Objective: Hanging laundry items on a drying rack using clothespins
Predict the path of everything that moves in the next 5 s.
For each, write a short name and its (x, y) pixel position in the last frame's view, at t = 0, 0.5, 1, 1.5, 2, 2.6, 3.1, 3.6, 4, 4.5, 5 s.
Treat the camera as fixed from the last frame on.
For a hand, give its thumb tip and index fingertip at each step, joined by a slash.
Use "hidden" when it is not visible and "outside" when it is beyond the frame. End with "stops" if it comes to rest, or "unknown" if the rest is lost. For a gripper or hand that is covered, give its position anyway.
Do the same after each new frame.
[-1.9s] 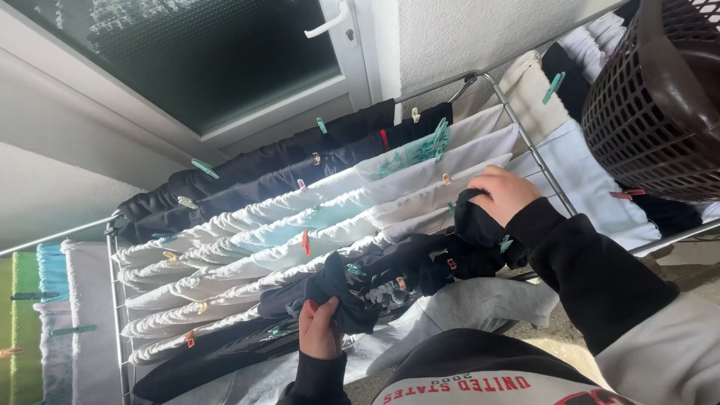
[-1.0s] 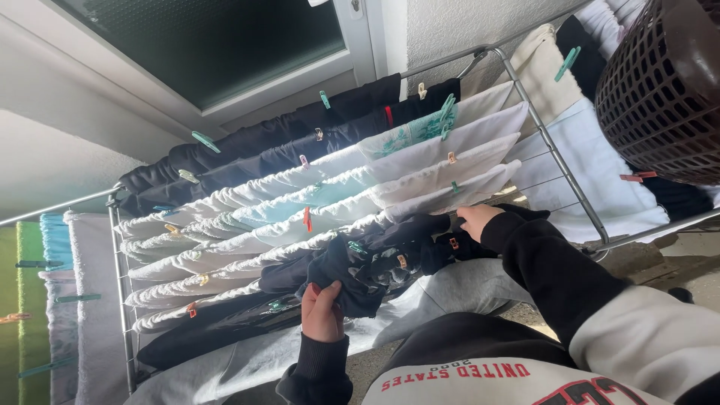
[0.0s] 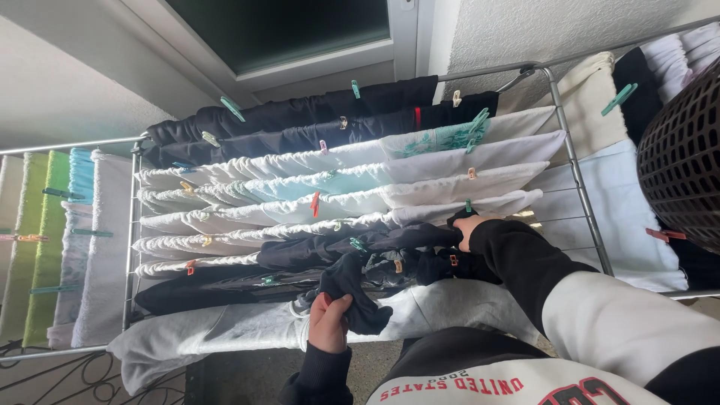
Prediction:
dark patterned sock: (353, 292) (449, 279) (527, 225) (528, 244) (496, 234) (512, 232) (510, 234) (492, 216) (487, 233) (499, 218) (499, 218)
cream clothespin: hidden hidden hidden hidden hidden hidden hidden hidden (495, 213) (512, 219) (510, 222)
red clothespin: hidden (437, 306) (492, 267) (536, 235) (526, 225) (514, 214) hidden hidden hidden hidden hidden
left hand: (348, 297)/(330, 316) (474, 335)/(435, 326) (440, 259)/(442, 241) (522, 230)/(521, 227) (480, 217)/(482, 218) (506, 222)/(499, 216) (511, 210)/(508, 208) (520, 187)/(508, 182) (455, 203)/(467, 209) (456, 230)/(463, 220) (435, 250)/(445, 253)
right hand: (462, 246)/(455, 226) (463, 258)/(449, 215) (597, 229)/(636, 178) (551, 247)/(549, 228) (518, 240)/(519, 239) (530, 239)/(530, 236) (522, 237)/(524, 229) (489, 231)/(489, 218) (495, 218)/(491, 215) (492, 237)/(493, 221) (515, 223)/(517, 223)

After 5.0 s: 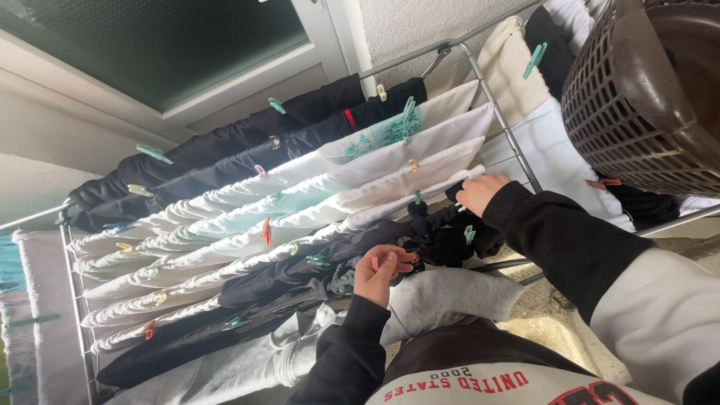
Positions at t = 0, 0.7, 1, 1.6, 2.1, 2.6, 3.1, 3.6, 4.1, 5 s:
cream clothespin: (460, 206) (446, 208) stops
red clothespin: hidden hidden hidden hidden (373, 253) (598, 192) (645, 191) (659, 205) outside (377, 301)
black ankle sock: hidden hidden hidden hidden hidden hidden hidden outside outside (651, 238)
black ankle sock: hidden hidden hidden hidden hidden hidden hidden (692, 100) outside (405, 322)
left hand: (395, 251)/(406, 251) (362, 269)/(371, 268) (350, 272)/(360, 271) (319, 278)/(329, 278) (395, 243)/(401, 250) (638, 178)/(590, 121) (686, 167)/(652, 139) (698, 182)/(669, 140) outside (416, 320)/(403, 297)
right hand: (472, 201)/(474, 200) (436, 214)/(445, 211) (441, 198)/(449, 185) (467, 192)/(466, 180) (598, 294)/(575, 258) outside (633, 121)/(599, 122) outside/(696, 22) outside (628, 249)/(630, 229)

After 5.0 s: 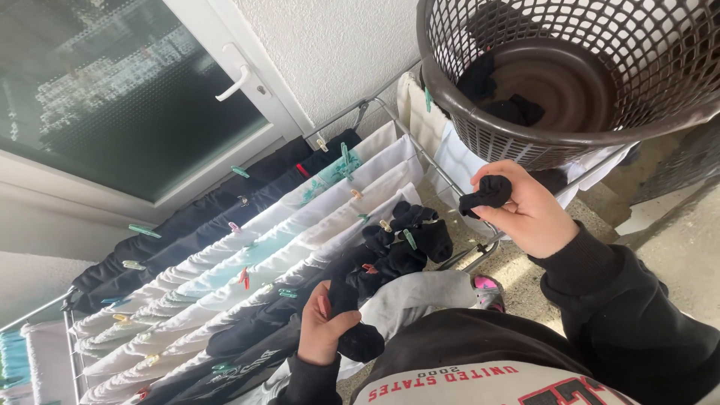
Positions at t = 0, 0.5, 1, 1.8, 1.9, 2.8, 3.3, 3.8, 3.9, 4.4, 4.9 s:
red clothespin: (323, 305) (333, 302) (350, 293) (353, 286) (353, 285) (350, 289) (349, 291) (351, 289) (351, 289) (344, 298) (376, 288)
black ankle sock: (487, 195) (488, 264) (445, 182) (435, 197) (433, 200) (437, 202) (435, 198) (438, 198) stops
black ankle sock: (350, 318) (344, 301) (376, 258) (370, 209) (369, 209) (364, 221) (362, 224) (361, 216) (360, 215) (345, 230) (363, 200)
left hand: (359, 314)/(345, 297) (357, 296)/(370, 291) (372, 289)/(380, 269) (372, 276)/(379, 263) (372, 277)/(379, 264) (370, 282)/(376, 271) (367, 283)/(373, 275) (372, 280)/(377, 270) (373, 281)/(377, 270) (365, 289)/(371, 277) (401, 282)/(401, 252)
right hand: (477, 207)/(472, 192) (495, 257)/(485, 267) (468, 200)/(457, 189) (424, 231)/(442, 221) (427, 226)/(441, 220) (431, 186)/(440, 187) (437, 182)/(438, 185) (447, 194)/(437, 201) (446, 193)/(435, 199) (407, 226)/(407, 235) (411, 233)/(412, 258)

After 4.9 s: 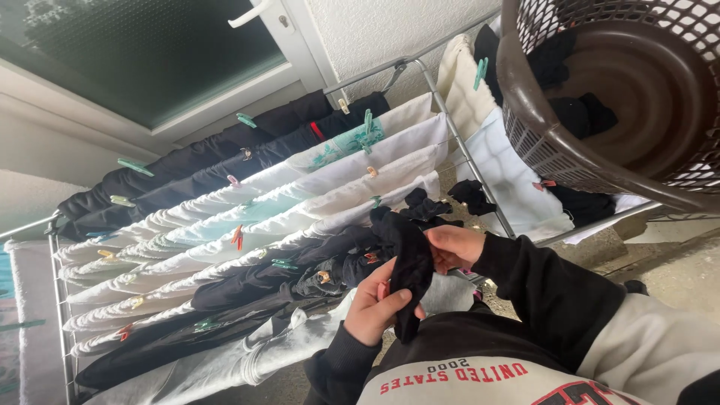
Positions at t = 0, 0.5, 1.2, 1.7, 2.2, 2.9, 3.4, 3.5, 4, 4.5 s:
red clothespin: (381, 291) (421, 231) (462, 254) (456, 262) (443, 268) (432, 271) (435, 265) (434, 264) (439, 248) (444, 231)
black ankle sock: (471, 197) (471, 197) (471, 197) (471, 197) (461, 201) (449, 206) (471, 194) stops
black ankle sock: (409, 264) (453, 191) (446, 211) (424, 182) (422, 184) (442, 196) stops
left hand: (411, 292)/(416, 255) (436, 240)/(426, 212) (465, 255)/(472, 245) (456, 265)/(466, 252) (445, 273)/(453, 262) (439, 274)/(446, 265) (447, 267)/(453, 260) (446, 267)/(452, 260) (420, 232)/(443, 234) (443, 219)/(443, 220)
right hand: (432, 236)/(425, 259) (444, 186)/(442, 169) (457, 221)/(449, 204) (441, 201)/(434, 195) (436, 207)/(442, 201) (457, 195)/(453, 190) (437, 232)/(445, 217) (428, 232)/(441, 218) (440, 273)/(436, 255) (448, 243)/(441, 228)

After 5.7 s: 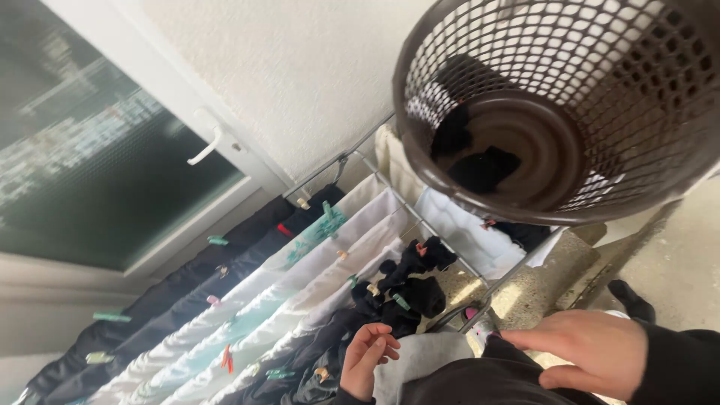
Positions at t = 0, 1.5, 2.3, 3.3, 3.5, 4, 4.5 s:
long black sock: (475, 172) (536, 138) (440, 368) outside outside outside (397, 371)
short black sock: (503, 162) hidden hidden hidden hidden hidden (501, 354)
left hand: (381, 337)/(390, 331) (490, 232)/(485, 222) (426, 395)/(430, 386) outside outside outside/(400, 374) outside/(303, 365)
right hand: (537, 379)/(505, 334) (555, 158)/(524, 110) outside/(444, 325) outside/(419, 378) (443, 392)/(426, 376) (457, 396)/(425, 358) (481, 340)/(464, 324)

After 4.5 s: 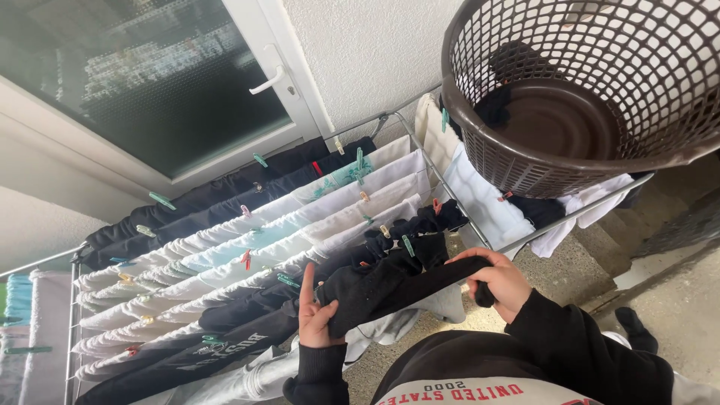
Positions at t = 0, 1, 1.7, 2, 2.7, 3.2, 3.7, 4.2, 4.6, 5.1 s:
long black sock: (388, 288) (404, 321) (484, 312) (491, 304) (480, 308) (452, 264) (474, 272) (468, 279) (480, 275) (465, 262)
short black sock: (484, 292) (464, 272) (529, 253) (527, 269) (524, 305) (524, 283) (525, 259) (531, 265) (538, 277) (529, 258)
left hand: (339, 304)/(309, 265) (317, 351)/(315, 315) (426, 333)/(416, 324) (514, 331)/(500, 314) (470, 307)/(467, 317) (443, 273)/(409, 253) (472, 291)/(453, 285) (462, 284)/(449, 274) (500, 299)/(483, 262) (489, 297)/(500, 271)
right hand: (469, 279)/(457, 262) (488, 304)/(485, 298) (547, 302)/(538, 298) (514, 322)/(500, 314) (506, 314)/(518, 309) (480, 274)/(475, 256) (522, 262)/(513, 255) (525, 262)/(519, 257) (523, 276)/(516, 268) (544, 245)/(541, 227)

